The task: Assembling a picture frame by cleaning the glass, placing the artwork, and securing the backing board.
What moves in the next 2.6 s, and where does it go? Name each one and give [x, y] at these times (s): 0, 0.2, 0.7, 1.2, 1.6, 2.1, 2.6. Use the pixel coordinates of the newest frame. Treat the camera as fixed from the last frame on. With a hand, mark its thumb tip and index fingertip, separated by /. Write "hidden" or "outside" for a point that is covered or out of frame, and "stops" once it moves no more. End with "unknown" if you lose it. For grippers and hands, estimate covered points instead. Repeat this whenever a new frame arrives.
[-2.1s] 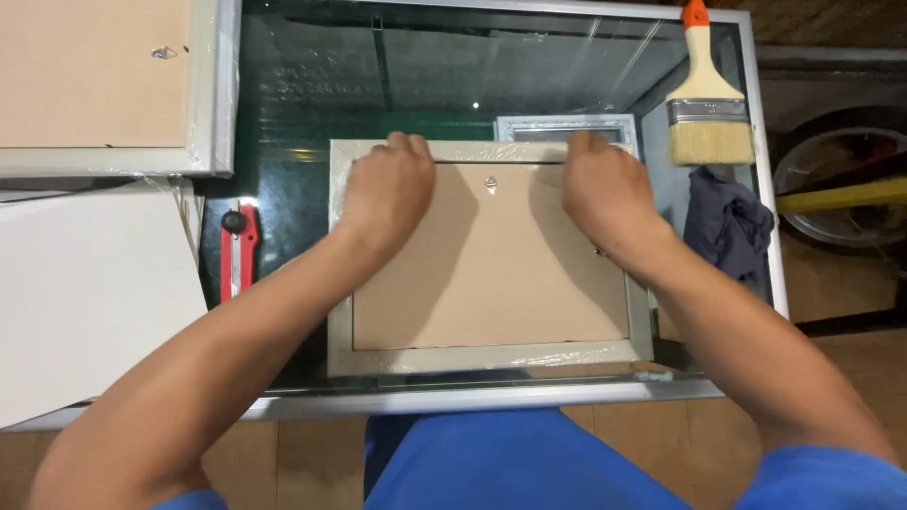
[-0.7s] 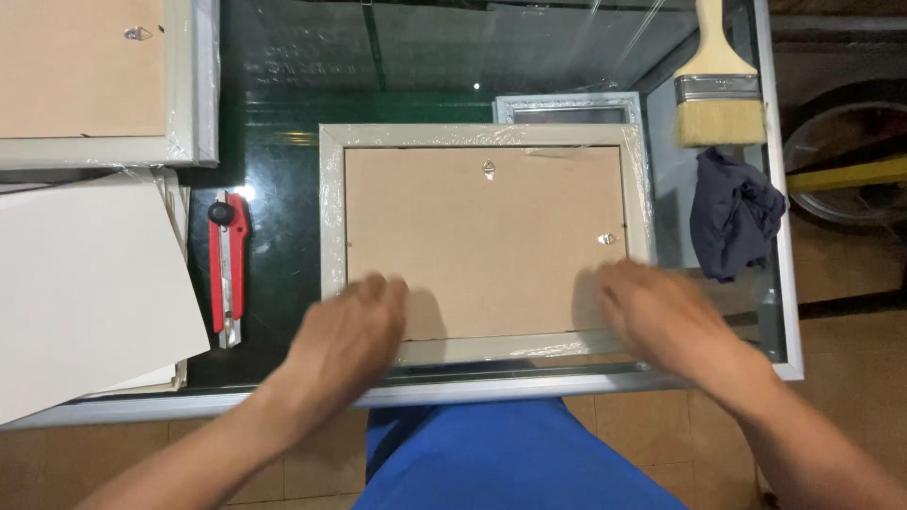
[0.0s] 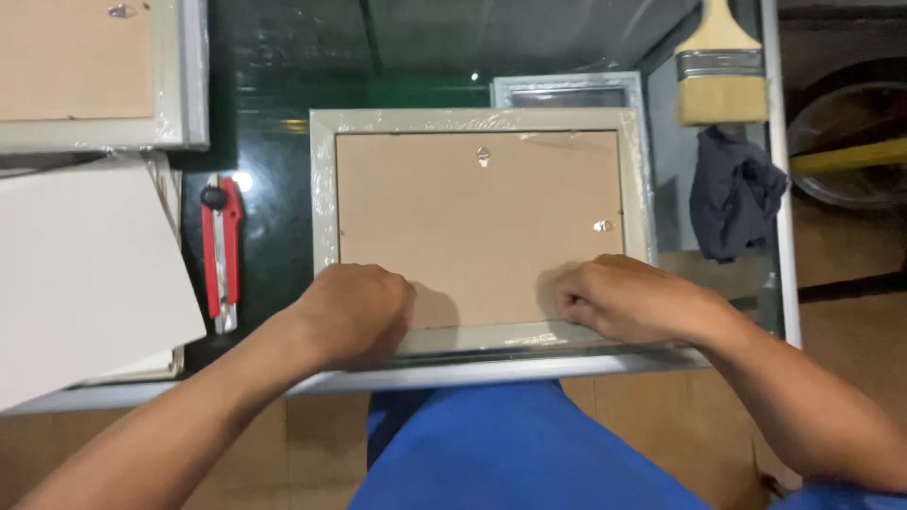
white ornate picture frame with brown backing: [480, 229] [480, 229] [480, 229] [480, 229] [522, 200] [488, 307] [486, 309]
left hand: [410, 321]/[389, 326] [402, 230]/[395, 232] [396, 129]/[394, 128] [359, 227]/[313, 225] [329, 263]/[272, 225] [286, 275]/[278, 309] [284, 281]/[272, 309]
right hand: [572, 315]/[575, 324] [577, 211]/[579, 209] [583, 139]/[587, 142] [620, 214]/[661, 197] [700, 234]/[729, 212] [669, 264]/[676, 285] [662, 267]/[677, 289]

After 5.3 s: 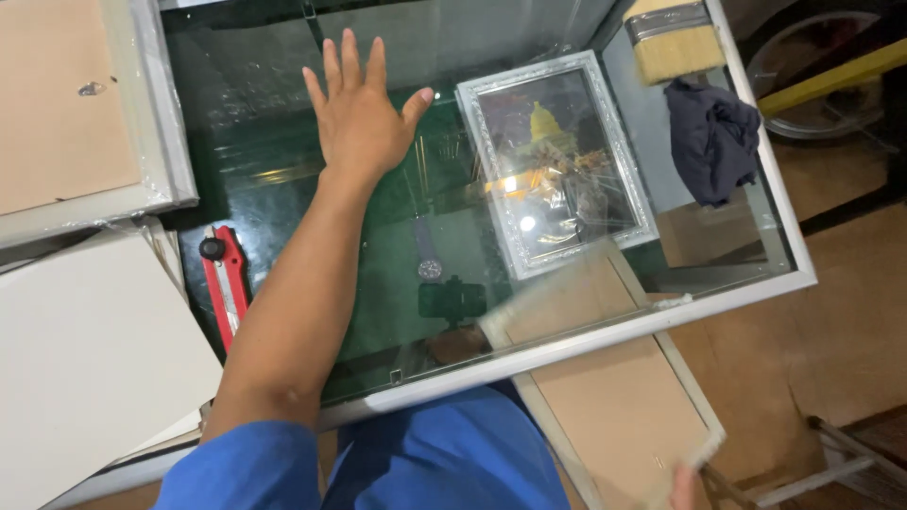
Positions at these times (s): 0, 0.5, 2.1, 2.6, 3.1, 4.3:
white ornate picture frame with brown backing: hidden [552, 167] [597, 94] stops
picture frame with brown backing: [59, 106] [59, 106] [59, 106] [116, 134] [156, 153] [444, 177]
red utility knife: [227, 289] [227, 289] [227, 289] [227, 289] [227, 289] [216, 271]

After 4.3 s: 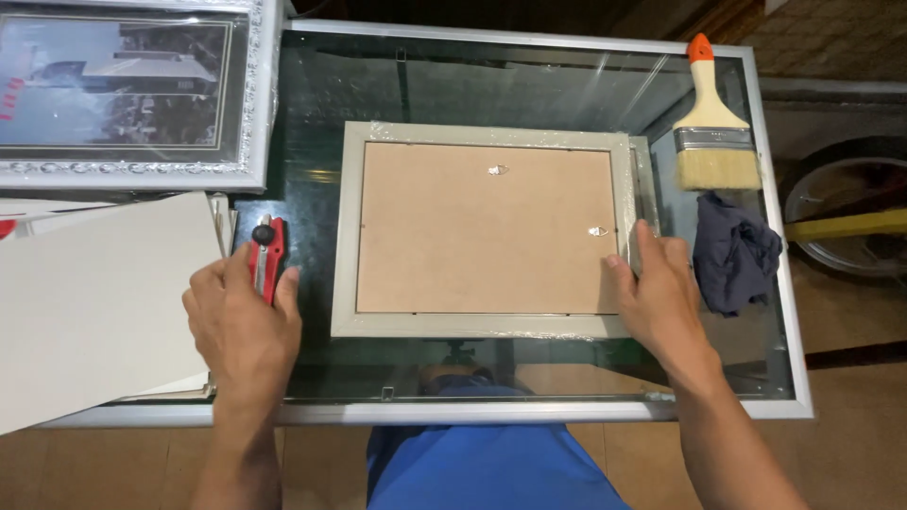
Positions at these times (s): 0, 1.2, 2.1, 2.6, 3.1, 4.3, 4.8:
red utility knife: [266, 266] [322, 141] [315, 309] [264, 363] [544, 159] [373, 136] [419, 149]
left hand: [295, 275]/[253, 249] [344, 147]/[334, 115] [327, 291]/[336, 291] [289, 371]/[288, 339] [561, 177]/[568, 161] [390, 159]/[394, 146] [436, 157]/[427, 134]

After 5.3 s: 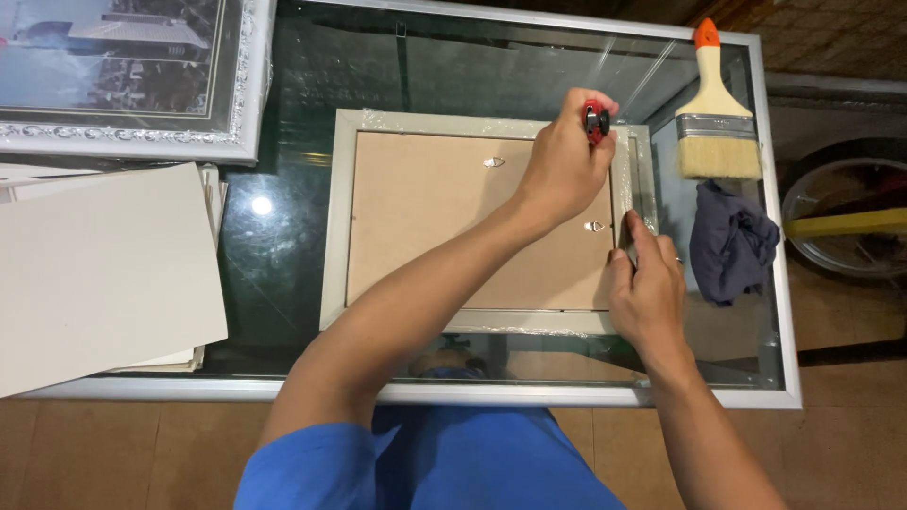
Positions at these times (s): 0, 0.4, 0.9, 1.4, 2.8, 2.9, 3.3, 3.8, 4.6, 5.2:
red utility knife: [595, 122] [590, 222] [558, 264] [343, 255] [319, 210] [309, 245] [341, 276] [605, 143] [367, 120] [562, 125]
left hand: [611, 141]/[606, 110] [608, 241]/[607, 212] [559, 283]/[571, 266] [346, 269]/[366, 264] [344, 214]/[333, 199] [339, 250]/[330, 234] [364, 291]/[371, 272] [599, 165]/[620, 156] [366, 139]/[395, 127] [570, 133]/[564, 119]

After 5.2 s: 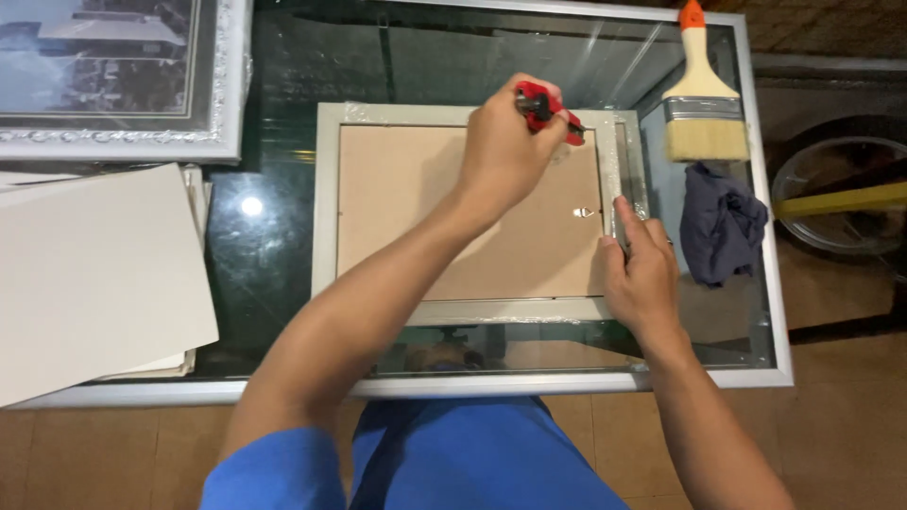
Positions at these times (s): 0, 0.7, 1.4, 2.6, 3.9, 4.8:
red utility knife: [548, 112] [580, 215] [503, 250] [307, 131] [404, 197] [401, 122]
left hand: [557, 120]/[551, 106] [601, 228]/[589, 213] [502, 274]/[512, 256] [325, 126]/[309, 116] [419, 213]/[428, 186] [409, 140]/[420, 125]

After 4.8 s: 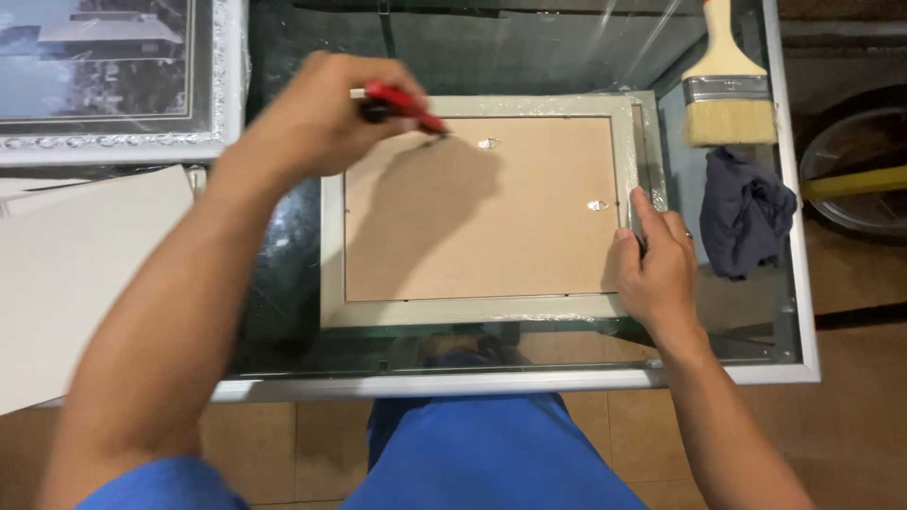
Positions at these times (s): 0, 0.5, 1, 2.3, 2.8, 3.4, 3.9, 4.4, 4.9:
picture frame with brown backing: [482, 208] [482, 208] [482, 208] [482, 208] [482, 208] [491, 218] stops
red utility knife: [402, 109] [390, 109] [570, 102] [265, 250] [254, 272] stops
left hand: [412, 128]/[423, 112] [410, 113]/[399, 95] [591, 110]/[574, 102] [261, 255]/[254, 237] [264, 256]/[247, 184] [405, 139]/[401, 133] [402, 146]/[398, 140] [370, 175]/[359, 170] [353, 234]/[346, 239]
right hand: [626, 235]/[635, 195] [625, 235]/[635, 195] [628, 233]/[635, 194] [635, 230]/[636, 195] [625, 240]/[639, 196] [569, 150]/[573, 140] [573, 137]/[580, 134] [606, 175]/[621, 175] [628, 218]/[632, 227]

